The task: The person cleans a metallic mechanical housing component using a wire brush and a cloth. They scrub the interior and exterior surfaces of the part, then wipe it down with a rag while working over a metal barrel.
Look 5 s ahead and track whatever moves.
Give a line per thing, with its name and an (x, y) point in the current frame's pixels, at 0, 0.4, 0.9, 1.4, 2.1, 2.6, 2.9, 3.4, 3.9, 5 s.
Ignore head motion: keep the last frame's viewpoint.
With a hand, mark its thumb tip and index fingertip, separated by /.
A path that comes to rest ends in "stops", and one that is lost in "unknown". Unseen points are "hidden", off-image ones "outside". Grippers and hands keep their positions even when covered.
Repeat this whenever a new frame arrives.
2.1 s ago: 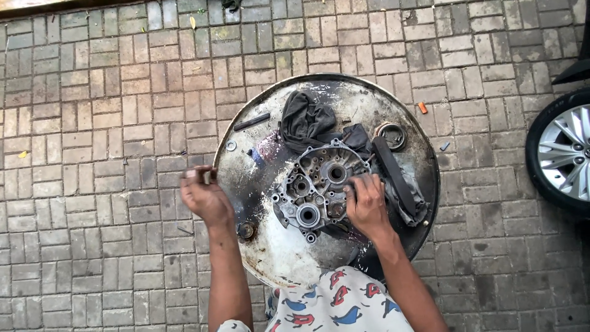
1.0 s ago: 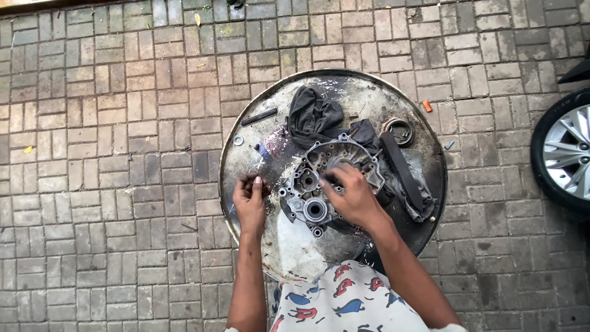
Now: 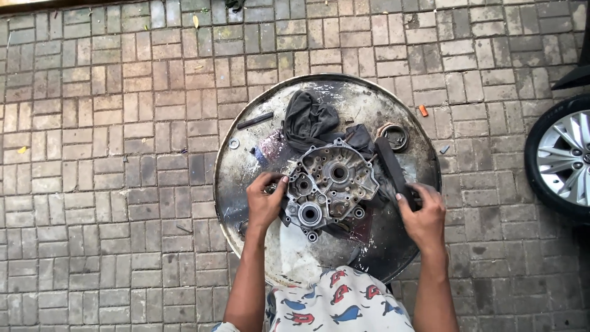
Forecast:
black-handled wire brush: (395, 172) (394, 172) (405, 168) (408, 174) (408, 187) (351, 178) (370, 191) (344, 178) (351, 188) (353, 184)
grey cloth rag: (385, 184) (385, 184) (395, 197) (390, 201) (365, 241) (323, 217) (326, 213) (329, 208) (324, 211) (325, 211)
left hand: (286, 179)/(285, 178) (269, 179)/(271, 177) (305, 171)/(297, 156) (311, 164)/(303, 154) (364, 246)/(353, 255) (309, 179)/(299, 163) (316, 171)/(303, 156) (310, 166)/(300, 154) stops
right hand: (400, 197)/(408, 184) (395, 197)/(406, 181) (402, 197)/(412, 170) (410, 201)/(419, 175) (417, 217)/(418, 189) (361, 199)/(345, 184) (382, 213)/(369, 192) (354, 196)/(349, 181) (361, 212)/(354, 195) (362, 209)/(353, 194)

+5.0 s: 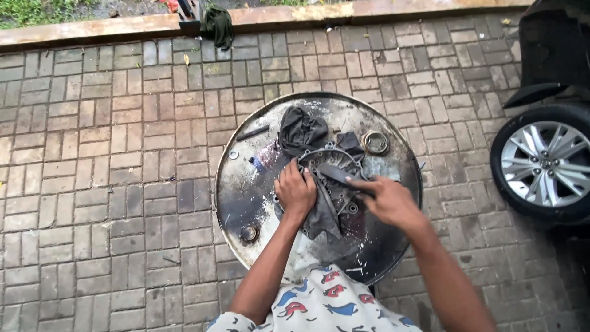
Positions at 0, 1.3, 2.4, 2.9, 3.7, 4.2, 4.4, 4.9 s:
black-handled wire brush: (347, 180) (371, 174) (353, 166) (359, 170) (362, 173) (347, 164) (351, 164) (358, 170)
right hand: (357, 199)/(347, 188) (381, 194)/(375, 179) (356, 186)/(351, 170) (367, 186)/(362, 170) (369, 193)/(362, 180) (359, 187)/(349, 173) (364, 188)/(350, 169) (368, 196)/(354, 178)

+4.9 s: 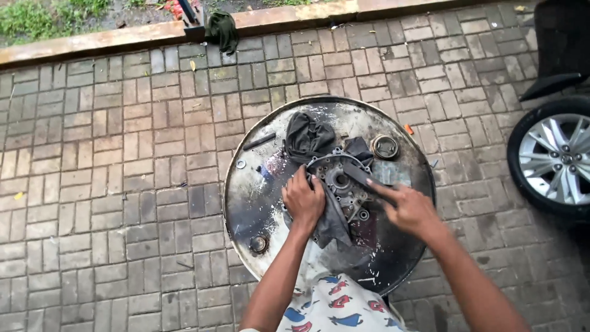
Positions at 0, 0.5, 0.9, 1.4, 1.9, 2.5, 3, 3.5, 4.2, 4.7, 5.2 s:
black-handled wire brush: (369, 183) (355, 171) (356, 171) (360, 172) (398, 180) (387, 190) stops
grey cloth rag: (332, 219) (331, 220) (333, 219) (332, 220) (332, 218) (331, 218) (329, 229) (285, 251) (259, 251) stops
left hand: (314, 180)/(305, 166) (314, 179)/(306, 166) (315, 178)/(306, 167) (315, 179)/(305, 167) (314, 177)/(305, 167) (313, 179)/(307, 169) (309, 227)/(310, 224) (267, 236)/(258, 230) (314, 187)/(300, 176) stops
right hand: (379, 205)/(365, 186) (361, 193)/(348, 175) (367, 192)/(356, 173) (369, 192)/(361, 173) (400, 201)/(401, 186) (372, 265)/(369, 257) (384, 221)/(380, 206) (372, 211)/(368, 206) (361, 209)/(360, 206) (355, 214)/(354, 213) (357, 209)/(355, 208)

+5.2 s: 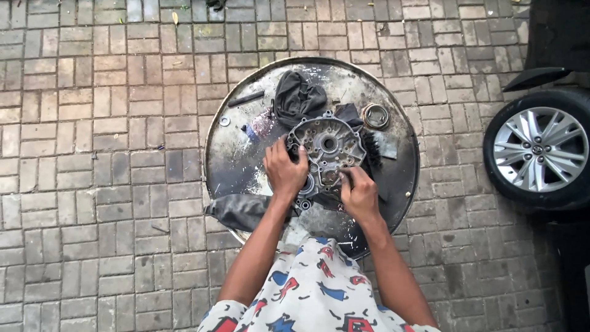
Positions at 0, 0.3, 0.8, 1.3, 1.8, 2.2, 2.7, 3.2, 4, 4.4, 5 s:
right hand: (342, 174)/(340, 173) (342, 174)/(341, 171) (337, 186)/(333, 180) (335, 184)/(332, 179) (341, 175)/(339, 172) (340, 178)/(339, 173) (340, 178)/(345, 175) (336, 183)/(341, 182) (345, 170)/(351, 171) (344, 174)/(347, 174) (348, 170)/(348, 165)

